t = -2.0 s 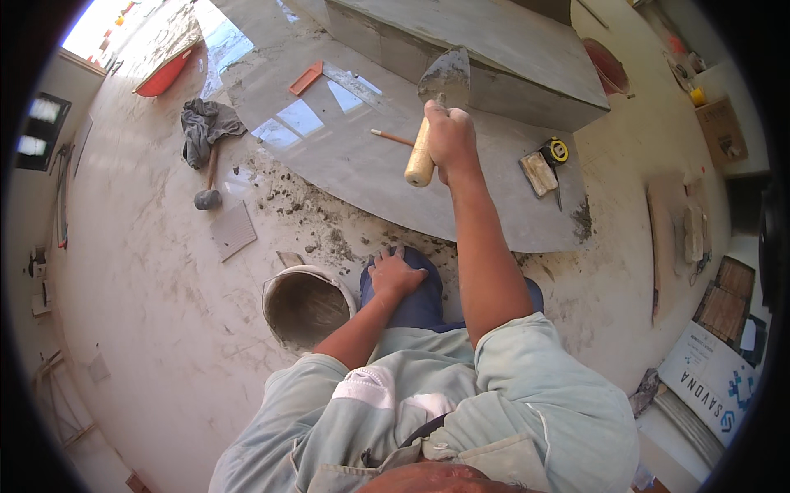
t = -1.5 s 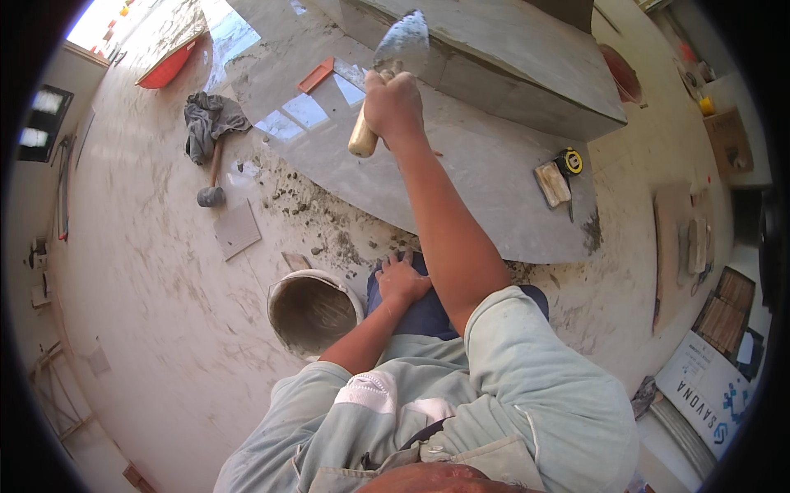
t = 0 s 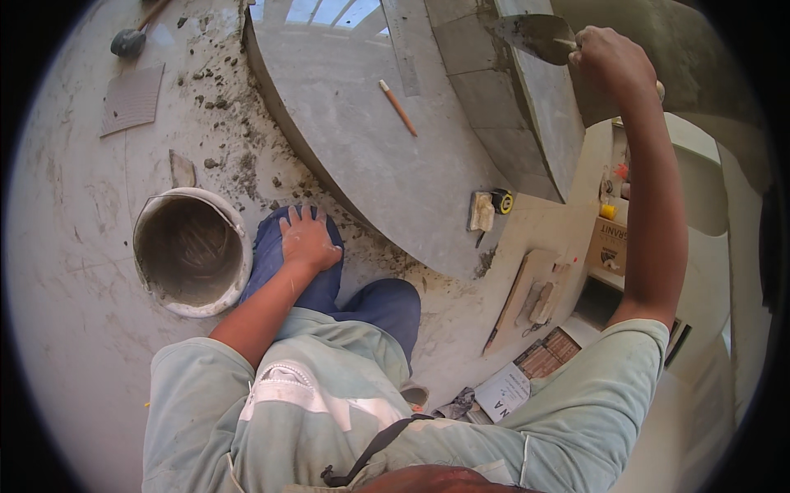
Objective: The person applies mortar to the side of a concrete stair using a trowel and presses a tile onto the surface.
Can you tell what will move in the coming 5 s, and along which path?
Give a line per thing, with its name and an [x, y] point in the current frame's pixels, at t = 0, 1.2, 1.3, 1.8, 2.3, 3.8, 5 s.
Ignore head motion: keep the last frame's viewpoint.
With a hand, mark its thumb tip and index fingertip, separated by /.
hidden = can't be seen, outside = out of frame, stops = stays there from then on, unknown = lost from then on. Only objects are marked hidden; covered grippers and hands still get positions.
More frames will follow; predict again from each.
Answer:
steel trowel with wooden handle: [562, 46] hidden hidden [571, 106] [504, 98] [496, 375] [398, 413]
left hand: [333, 249]/[316, 207] [331, 249]/[316, 206] [332, 249]/[316, 206] [334, 250]/[319, 207] [328, 248]/[314, 202] [330, 244]/[310, 208] [310, 278]/[305, 235]
right hand: [581, 52]/[589, 52] [570, 20]/[571, 16] [572, 34]/[575, 30] [572, 119]/[573, 133] [495, 105]/[484, 107] [479, 387]/[481, 390] [399, 419]/[404, 418]

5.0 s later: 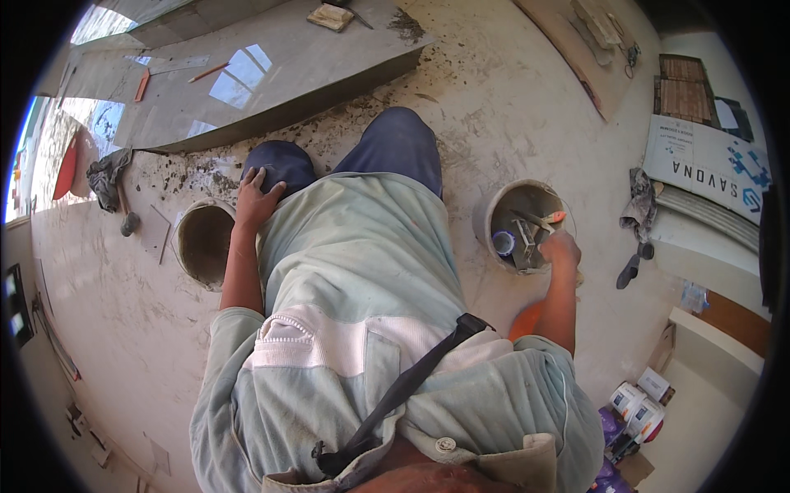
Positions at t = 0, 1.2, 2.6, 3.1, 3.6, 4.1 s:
steel trowel with wooden handle: [539, 244] [192, 33] [194, 30] [173, 36] [190, 34] [187, 37]
left hand: [285, 185]/[263, 169] [337, 145]/[335, 137] [342, 149]/[343, 148] stops
right hand: [545, 249]/[553, 246] [187, 51]/[205, 44] [191, 44]/[203, 48] [166, 54]/[181, 51] [184, 49]/[198, 52] [180, 55]/[194, 55]

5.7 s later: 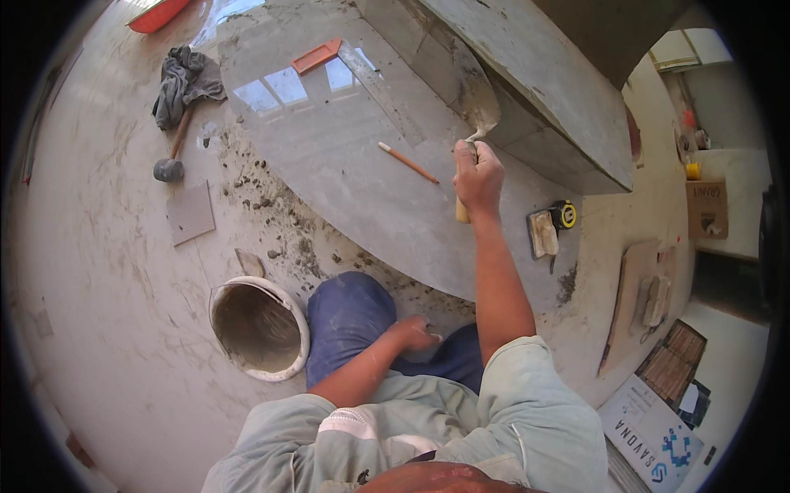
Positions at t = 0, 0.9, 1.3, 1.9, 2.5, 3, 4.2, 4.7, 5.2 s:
steel trowel with wooden handle: [478, 128] [495, 149] [484, 144] [522, 162] [526, 160] [521, 163] [544, 204] [505, 170] [533, 195]
right hand: [459, 143]/[462, 158] [479, 165]/[482, 176] [466, 160]/[472, 174] [511, 182]/[512, 183] [509, 179]/[517, 178] [500, 181]/[510, 179] [525, 217]/[534, 217] [485, 186]/[492, 189] [517, 209]/[519, 211]

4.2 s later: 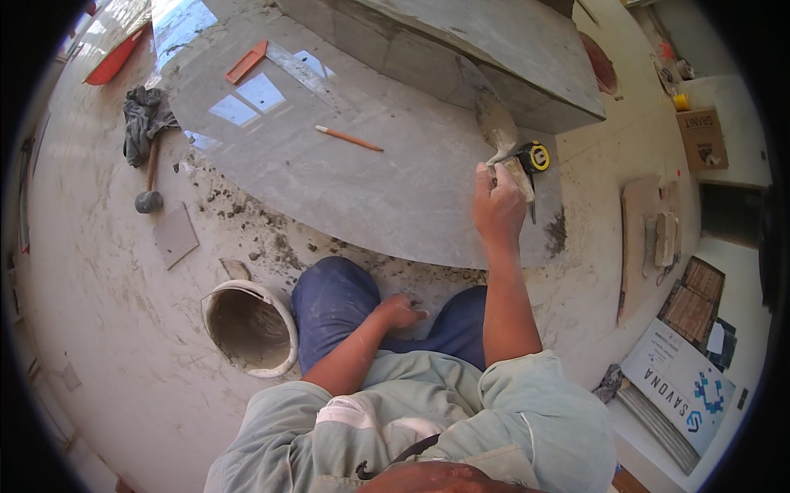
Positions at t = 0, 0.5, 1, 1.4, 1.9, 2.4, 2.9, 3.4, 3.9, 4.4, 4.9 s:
steel trowel with wooden handle: [501, 148] [448, 121] [488, 141] [504, 162] [508, 157] [526, 145] [544, 137] [570, 144] [552, 131] [596, 118] [588, 90]
right hand: [481, 166]/[495, 165] [429, 142]/[441, 145] [471, 159]/[478, 162] [485, 182]/[488, 188] [492, 174]/[498, 177] [521, 165]/[528, 162] [541, 156]/[546, 154] [565, 167]/[570, 172] [538, 145]/[555, 144] [595, 141]/[612, 146] [594, 105]/[616, 112]

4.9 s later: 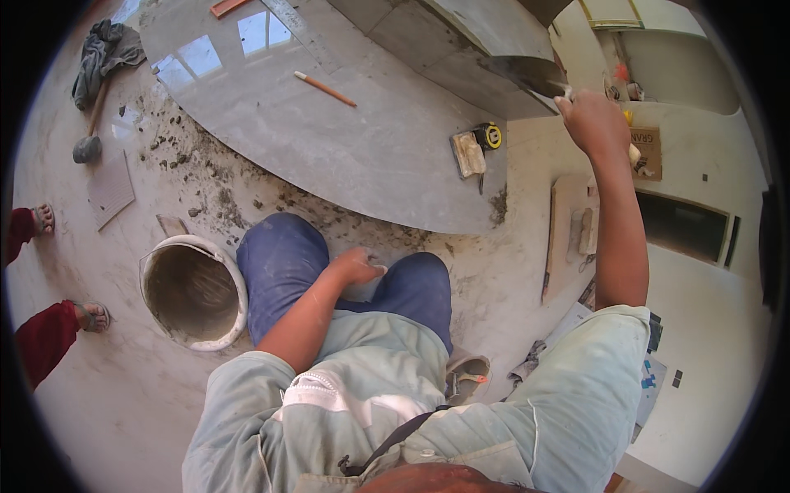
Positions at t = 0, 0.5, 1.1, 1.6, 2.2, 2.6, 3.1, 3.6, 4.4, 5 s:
steel trowel with wooden handle: [558, 88] [533, 49] [564, 78] [569, 97] [528, 52] [567, 87] [563, 82] [538, 47] [525, 146] [502, 131]
right hand: [562, 100]/[578, 109] [526, 67]/[545, 77] [570, 94]/[587, 100] [573, 106]/[588, 113] [531, 63]/[551, 64] [572, 103]/[586, 105] [565, 92]/[581, 99] [546, 59]/[556, 66] [526, 159]/[515, 161] [504, 127]/[489, 135]

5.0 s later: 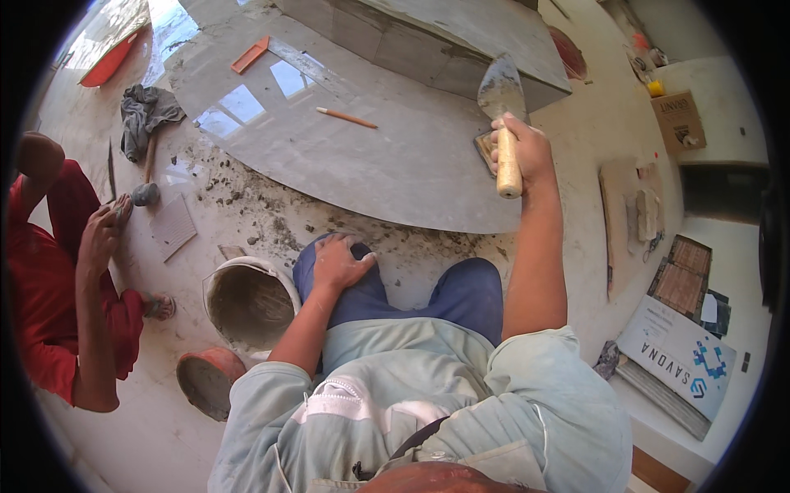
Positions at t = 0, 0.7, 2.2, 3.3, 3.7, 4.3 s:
steel trowel with wooden handle: [505, 118] [508, 111] [543, 51] [545, 41] [569, 60] [593, 86]
right hand: [505, 114]/[495, 126] [516, 109]/[500, 118] [555, 68]/[569, 65] [557, 56]/[569, 56] [579, 71]/[591, 69] [610, 96]/[613, 94]

